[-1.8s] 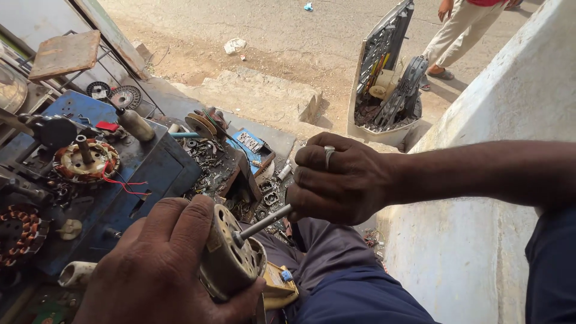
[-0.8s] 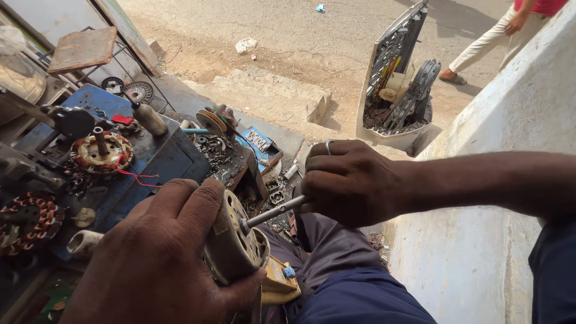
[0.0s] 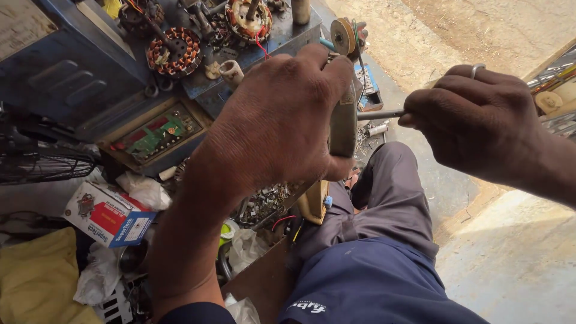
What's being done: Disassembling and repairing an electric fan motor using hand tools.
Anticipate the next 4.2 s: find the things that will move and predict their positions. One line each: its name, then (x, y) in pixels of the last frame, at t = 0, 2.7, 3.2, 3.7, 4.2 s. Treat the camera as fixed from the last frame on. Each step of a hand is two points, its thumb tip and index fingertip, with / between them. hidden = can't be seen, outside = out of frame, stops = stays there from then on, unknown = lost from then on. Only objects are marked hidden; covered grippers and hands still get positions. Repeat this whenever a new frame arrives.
electric fan motor with attached beige plastic neck: (337, 112) (392, 109) (319, 92) (290, 90) (306, 87)
red-handled pliers: hidden (245, 285) (277, 173) (252, 237) (224, 203)
left hand: (348, 174)/(332, 87) (250, 284)/(244, 266) (284, 205)/(262, 186) (264, 198)/(244, 174) (251, 207)/(223, 186)
right hand: (403, 121)/(413, 111) (390, 163)/(368, 82) (334, 145)/(316, 39) (305, 146)/(301, 35) (321, 138)/(308, 52)

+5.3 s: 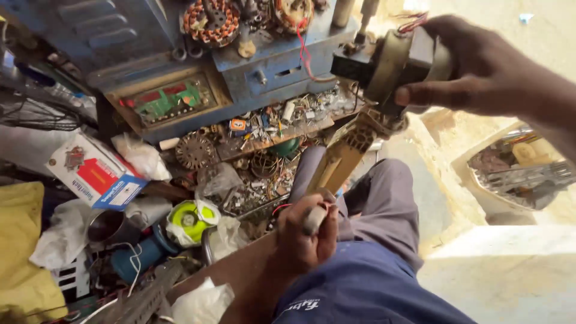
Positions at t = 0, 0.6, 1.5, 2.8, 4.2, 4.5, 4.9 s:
electric fan motor with attached beige plastic neck: (400, 67) (377, 112) (359, 129) (361, 127) (349, 128) (353, 136) (339, 148)
left hand: (330, 215)/(311, 198) (262, 290)/(254, 276) (345, 155)/(345, 85) (346, 157)/(349, 83) (333, 159)/(332, 86) (327, 168)/(327, 88) (323, 179)/(325, 96)
right hand: (404, 103)/(403, 54) (377, 164)/(344, 81) (416, 138)/(412, 135) (425, 138)/(415, 126) (416, 137)/(408, 123) (417, 140)/(424, 124) (417, 152)/(423, 173)

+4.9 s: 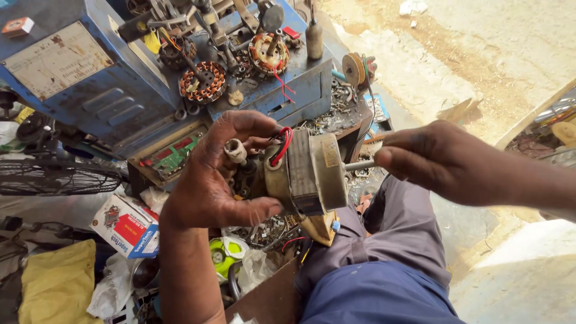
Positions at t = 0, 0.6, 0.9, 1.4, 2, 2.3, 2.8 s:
electric fan motor with attached beige plastic neck: (300, 173) (311, 173) (312, 173) (329, 156) (332, 150) (333, 145) (319, 165)
left hand: (279, 210)/(269, 130) (285, 215)/(270, 143) (292, 206)/(274, 137) (305, 195)/(287, 127) (311, 182)/(290, 116) (310, 179)/(284, 118) (310, 184)/(246, 89)
right hand: (386, 163)/(400, 181) (390, 171)/(410, 161) (385, 162)/(403, 158) (413, 151)/(385, 144) (405, 136)/(390, 134) (403, 133)/(386, 127) (319, 114)/(293, 91)

